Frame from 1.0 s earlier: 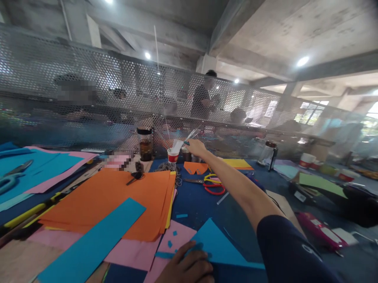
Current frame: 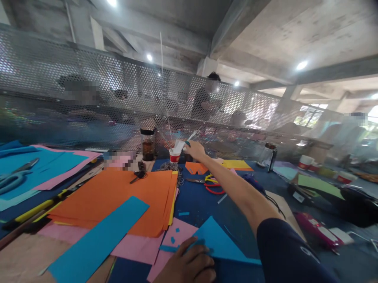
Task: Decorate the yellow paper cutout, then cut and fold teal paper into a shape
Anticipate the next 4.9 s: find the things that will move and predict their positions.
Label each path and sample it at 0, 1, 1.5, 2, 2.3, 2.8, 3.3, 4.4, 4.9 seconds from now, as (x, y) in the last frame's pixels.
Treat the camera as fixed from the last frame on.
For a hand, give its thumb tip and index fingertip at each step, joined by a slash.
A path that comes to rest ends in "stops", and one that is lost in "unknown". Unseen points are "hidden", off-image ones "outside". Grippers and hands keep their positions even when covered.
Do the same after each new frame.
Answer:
teal pen: (187, 144) hidden hidden (257, 226) (270, 253) (252, 255) (251, 255) (246, 257) (244, 264)
folded teal paper triangle: (215, 242) (207, 245) (216, 238) (222, 243) (222, 243) (220, 239) stops
left hand: (212, 278)/(213, 273) (199, 241)/(198, 238) (203, 260)/(204, 269) unknown
right hand: (183, 147)/(186, 144) (212, 247)/(205, 238) (229, 278)/(226, 258) (252, 229)/(239, 212) (270, 238)/(251, 234) (244, 260)/(242, 244) (243, 258)/(240, 246) (239, 265)/(235, 246) (243, 262)/(232, 253)

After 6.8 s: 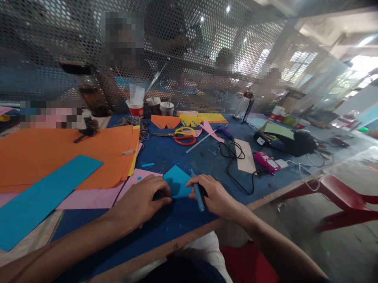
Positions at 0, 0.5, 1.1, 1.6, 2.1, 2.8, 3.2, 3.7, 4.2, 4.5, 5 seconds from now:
teal pen: (197, 192) (196, 192) (196, 197) (194, 201) (197, 192) (198, 194) (201, 194) (207, 192) (217, 194) (231, 188) (226, 187)
left hand: (169, 197)/(168, 198) (169, 199)/(168, 202) (166, 196)/(169, 198) (171, 197)/(173, 199) (163, 191)/(169, 194) (163, 191)/(167, 196) (170, 209)/(170, 196) (191, 247)/(187, 198) (198, 242)/(190, 199) (202, 237)/(193, 195) (198, 236)/(193, 195)
right hand: (190, 195)/(187, 187) (189, 194)/(186, 185) (192, 195)/(186, 191) (198, 196)/(187, 199) (191, 189)/(187, 187) (192, 190)/(189, 190) (197, 190)/(191, 191) (203, 190)/(197, 187) (212, 189)/(205, 188) (217, 186)/(211, 183) (210, 184)/(210, 187)

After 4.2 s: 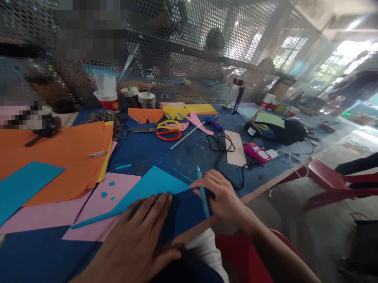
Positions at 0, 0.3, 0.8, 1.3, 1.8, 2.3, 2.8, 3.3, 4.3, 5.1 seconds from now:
teal pen: (203, 194) (217, 188) (212, 186) (208, 188) (205, 189) (203, 191) (210, 186) (220, 187) (211, 185) (201, 205)
left hand: (182, 250)/(173, 202) (186, 244)/(176, 198) (182, 243)/(176, 197) (182, 248)/(177, 198) (184, 246)/(177, 199) (184, 246)/(177, 199) (183, 246)/(177, 198) (183, 244)/(176, 197) (176, 263)/(174, 208) (161, 272)/(166, 220)
right hand: (197, 189)/(190, 188) (201, 186)/(194, 184) (194, 184)/(194, 186) (191, 185)/(197, 190) (189, 187)/(194, 190) (188, 188)/(194, 192) (194, 183)/(197, 188) (202, 183)/(204, 183) (194, 182)/(197, 184) (178, 198)/(180, 196)

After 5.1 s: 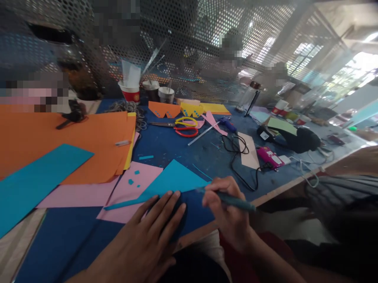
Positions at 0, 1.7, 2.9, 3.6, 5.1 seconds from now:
teal pen: (229, 200) (175, 205) (175, 209) stops
folded teal paper triangle: (172, 180) hidden (181, 180) (183, 179) (185, 181)
right hand: (205, 191)/(207, 190) (149, 213)/(158, 204) (148, 215)/(158, 211) (150, 215)/(158, 212) (151, 214)/(157, 208)

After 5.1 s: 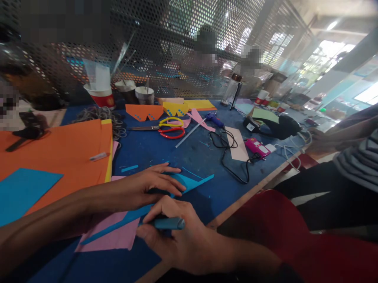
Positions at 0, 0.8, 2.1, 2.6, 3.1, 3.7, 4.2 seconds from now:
teal pen: (165, 224) (165, 222) (156, 220) (152, 221) (152, 221) (154, 221) (156, 220)
right hand: (138, 235)/(146, 226) (138, 231)/(144, 229) (135, 219)/(138, 222) (131, 222)/(137, 222) (128, 224)/(137, 222) (130, 224)/(137, 224) (134, 219)/(137, 225)

